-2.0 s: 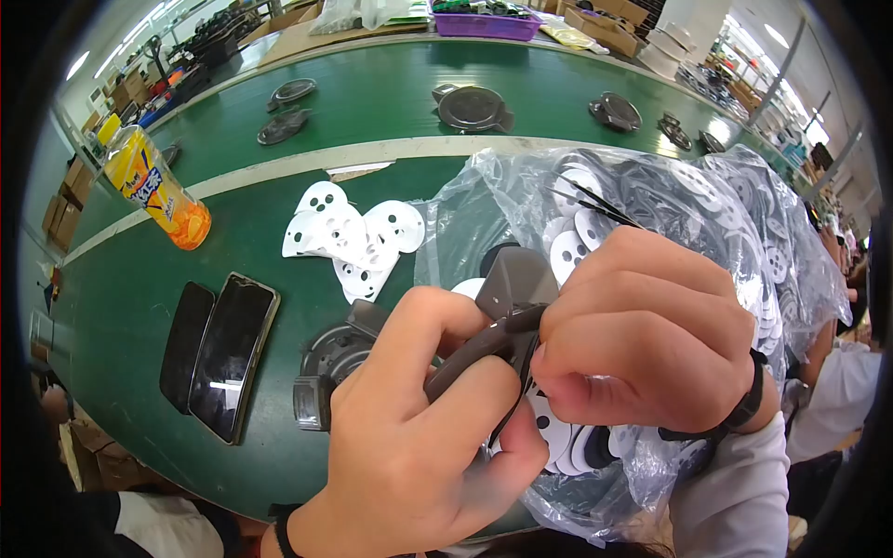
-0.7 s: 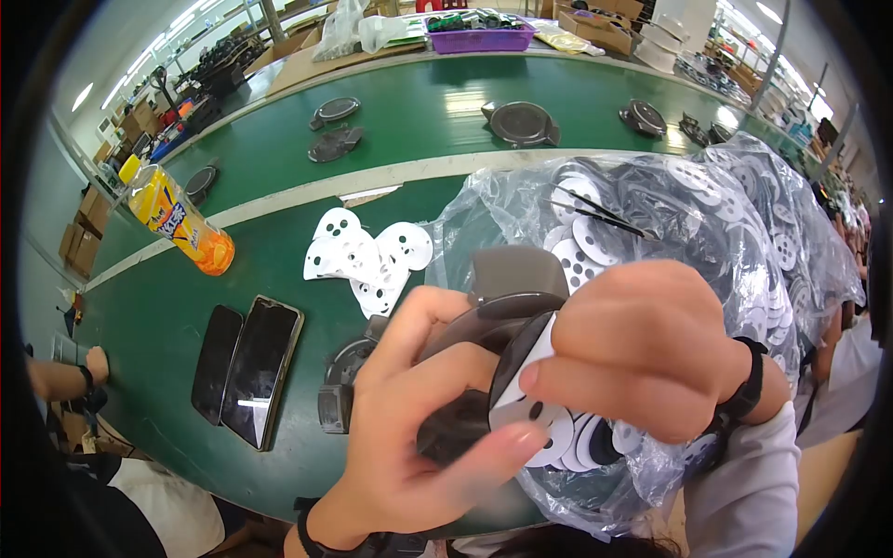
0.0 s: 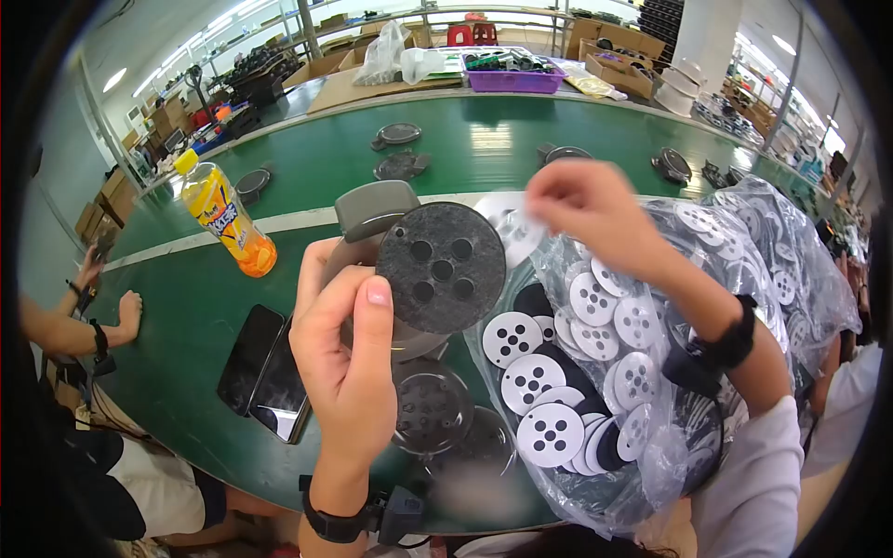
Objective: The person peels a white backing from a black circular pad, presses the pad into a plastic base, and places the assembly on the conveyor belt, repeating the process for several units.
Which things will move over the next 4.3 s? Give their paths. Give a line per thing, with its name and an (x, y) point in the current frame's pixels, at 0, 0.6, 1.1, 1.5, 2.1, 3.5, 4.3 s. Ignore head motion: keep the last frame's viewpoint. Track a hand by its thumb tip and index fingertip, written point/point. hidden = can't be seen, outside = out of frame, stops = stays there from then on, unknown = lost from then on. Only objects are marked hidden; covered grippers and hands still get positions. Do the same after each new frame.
smoky translucent plastic base: (384, 272) (443, 277) (473, 297) (458, 284) (475, 296) (528, 350) (509, 338)
black circular pad: (441, 266) (518, 330) (545, 354) (575, 327) (569, 330) (610, 350) (617, 271)
left hand: (380, 281)/(393, 293) (455, 305)/(469, 305) (493, 325)/(506, 312) (455, 313)/(377, 235) (467, 334)/(393, 253) (513, 364)/(480, 366) (486, 343)/(456, 288)
right hand: (533, 208)/(532, 208) (579, 358)/(536, 288) (588, 422)/(564, 343) (630, 339)/(579, 298) (594, 317)/(561, 309) (621, 377)/(640, 370) (671, 306)/(619, 279)

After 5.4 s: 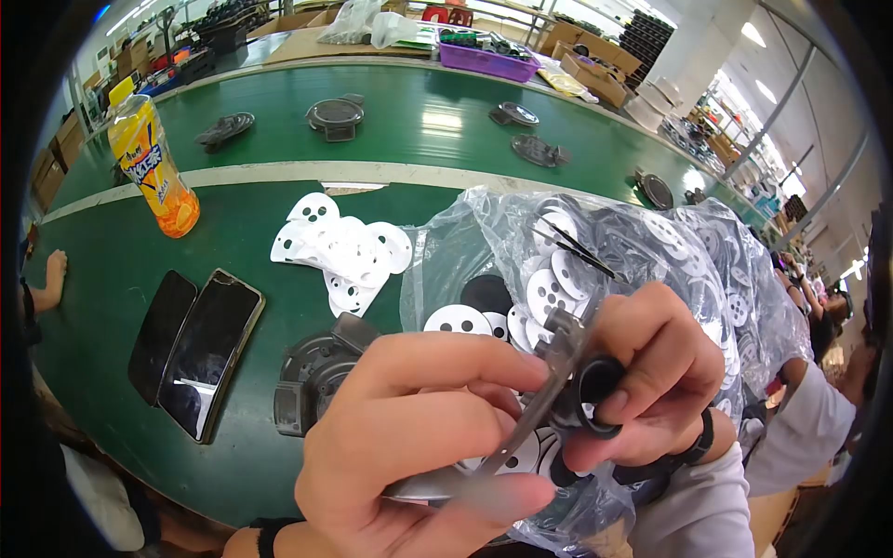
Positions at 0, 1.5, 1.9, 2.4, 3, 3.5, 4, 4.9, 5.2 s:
smoky translucent plastic base: (541, 398) (519, 364) (501, 361) (509, 353) (483, 353) (511, 365) (521, 390) (537, 133) (537, 133)
black circular pad: (589, 396) (539, 387) (540, 380) (557, 376) (510, 368) (523, 377) (535, 400) hidden hidden
black circular pad: (458, 324) (458, 324) (458, 324) (458, 324) (458, 324) (458, 324) (458, 324) (458, 324) (456, 343)
white paper backing: (458, 324) (458, 324) (458, 324) (458, 324) (458, 324) (458, 324) (458, 324) (458, 324) (456, 343)
left hand: (541, 488)/(499, 420) (454, 443)/(447, 395) (467, 429)/(453, 403) (502, 426)/(459, 373) (487, 352)/(447, 284) (517, 406)/(474, 309) (532, 407)/(501, 373) (345, 260)/(333, 254) (360, 368)/(347, 318)
right hand: (556, 480)/(612, 414) (504, 455)/(575, 366) (496, 458)/(562, 357) (550, 449)/(573, 342) (566, 369)/(546, 340) (565, 385)/(538, 330) (540, 381)/(511, 353) (509, 194)/(502, 172) (471, 360)/(451, 332)

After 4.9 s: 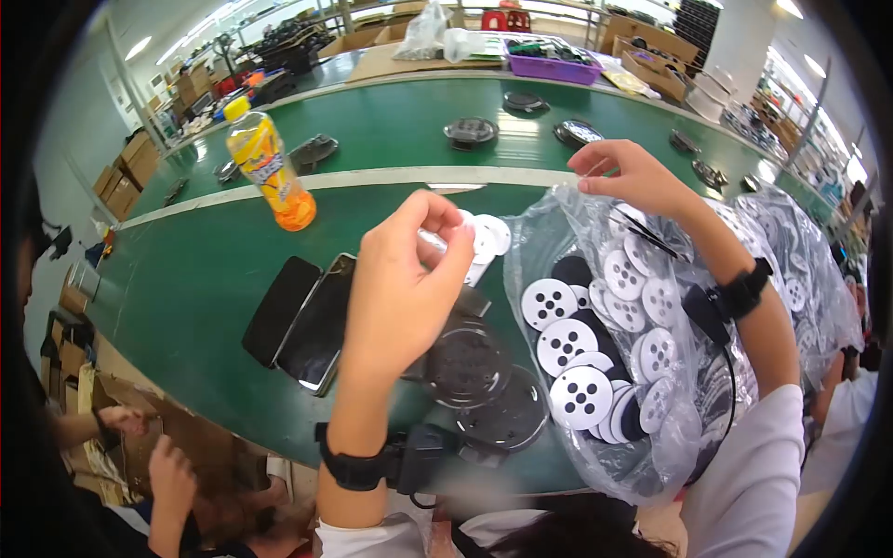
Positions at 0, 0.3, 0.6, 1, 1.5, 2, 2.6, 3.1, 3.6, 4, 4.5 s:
black circular pad: (548, 303) (547, 305) (562, 276) (596, 289) (615, 322) (624, 327) (626, 333) (622, 330) (625, 333) (627, 329) (625, 337)
white paper backing: (548, 303) (547, 305) (562, 276) (596, 289) hidden hidden hidden hidden hidden hidden hidden
left hand: (474, 230)/(463, 228) (474, 320)/(465, 282) (516, 298)/(508, 270) (587, 309)/(582, 304) (602, 344)/(602, 332) (600, 355)/(609, 333) (589, 360)/(599, 337) (587, 356)/(593, 339) (607, 365)/(611, 342) (605, 366)/(609, 347) (598, 372)/(592, 354)
right hand: (584, 187)/(577, 170) (559, 319)/(544, 296) (581, 289)/(575, 261) (629, 283)/(648, 251) (638, 303)/(649, 289) (643, 311)/(654, 293) (645, 318)/(649, 297) (654, 317)/(649, 299) (649, 317)/(652, 295) (649, 321)/(651, 301) (655, 323)/(655, 302)

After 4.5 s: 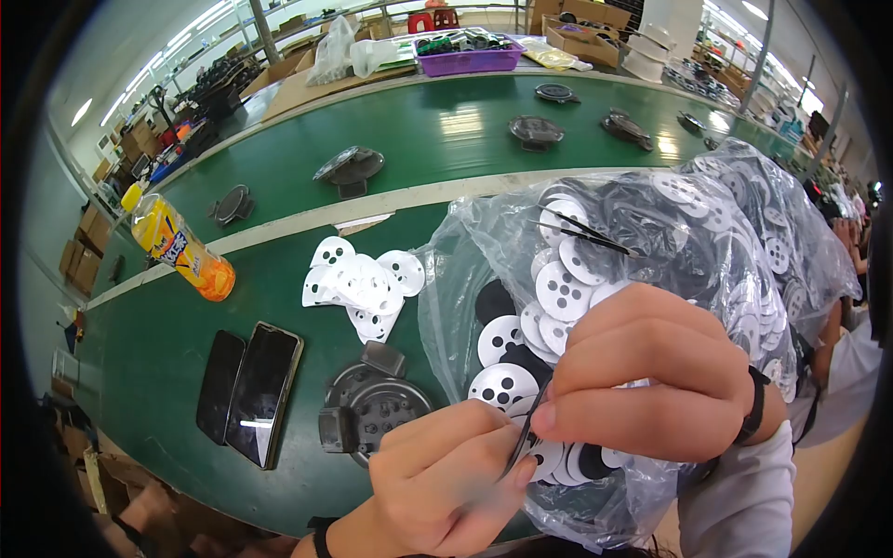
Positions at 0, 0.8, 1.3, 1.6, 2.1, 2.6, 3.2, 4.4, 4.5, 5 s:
black circular pad: (525, 432) (529, 434) (535, 440) (517, 436) (503, 396) (523, 394) (501, 393) (449, 387) (465, 428) (461, 374)
white paper backing: hidden hidden hidden hidden (505, 427) (546, 372) (520, 420) hidden hidden hidden
left hand: (508, 459)/(495, 440) (512, 454)/(499, 436) (506, 456)/(503, 432) (476, 453)/(481, 423) (501, 430)/(499, 409) (507, 472)/(505, 389) (474, 403)/(471, 395) (397, 364)/(402, 361) (421, 387)/(429, 384) (351, 379)/(341, 310)
right hand: (565, 415)/(550, 402) (538, 405)/(570, 373) (536, 430)/(568, 372) (542, 422)/(565, 389) (541, 423)/(552, 406) (564, 401)/(542, 391) (564, 408)/(539, 415) (457, 303)/(426, 362) (482, 378)/(434, 424) (498, 385)/(446, 318)

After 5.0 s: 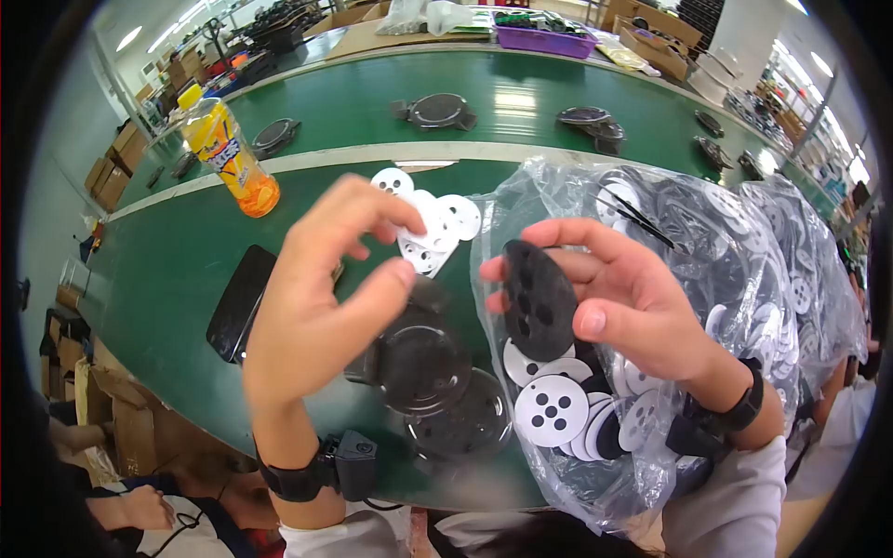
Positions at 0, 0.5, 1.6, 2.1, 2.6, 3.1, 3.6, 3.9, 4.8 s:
black circular pad: (537, 300) (566, 250) (595, 319) (573, 364) (555, 367) (548, 370) (548, 372) (543, 373) (556, 344)
smoky translucent plastic base: (421, 368) (429, 357) (484, 284) (492, 319) (494, 326) (516, 317) (532, 324) (535, 318) (538, 318)
left hand: (420, 288)/(419, 221) (432, 433)/(482, 346) (416, 212)/(491, 180) (425, 289)/(557, 247) (402, 288)/(554, 256) (451, 298)/(570, 264) (493, 308)/(574, 266) (491, 295)/(576, 269) (517, 323)/(582, 250)
right hand: (580, 310)/(527, 246) (607, 248)/(578, 236) (631, 325)/(612, 302) (575, 415)/(594, 375) (566, 395)/(574, 367) (559, 402)/(572, 370) (559, 403)/(571, 343) (566, 396)/(575, 341) (565, 410)/(568, 339)

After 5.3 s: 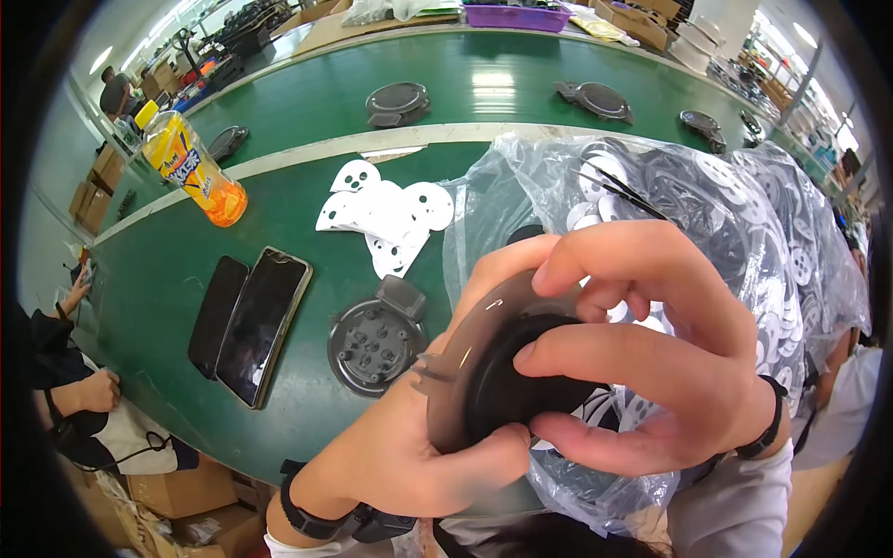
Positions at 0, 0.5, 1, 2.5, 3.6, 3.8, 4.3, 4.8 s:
black circular pad: (523, 379) (530, 366) (541, 329) hidden hidden hidden hidden hidden
smoky translucent plastic base: (502, 363) (518, 350) (532, 317) (484, 104) stops
black pad with white backing: hidden hidden hidden (516, 356) (554, 335) (550, 344) (560, 352) (568, 354)
left hand: (502, 447)/(565, 261) (535, 426)/(499, 219) (540, 339)/(522, 235) (383, 362)/(363, 313) (547, 361)/(543, 343) (538, 381)/(534, 349) (525, 383)/(530, 357) (514, 404)/(528, 376)
right hand: (566, 398)/(547, 360) (565, 406)/(586, 175) (576, 337)/(550, 239) (534, 375)/(511, 337) (589, 304)/(591, 290) (580, 330)/(589, 304) (578, 343)/(586, 320) (573, 347)/(586, 350)

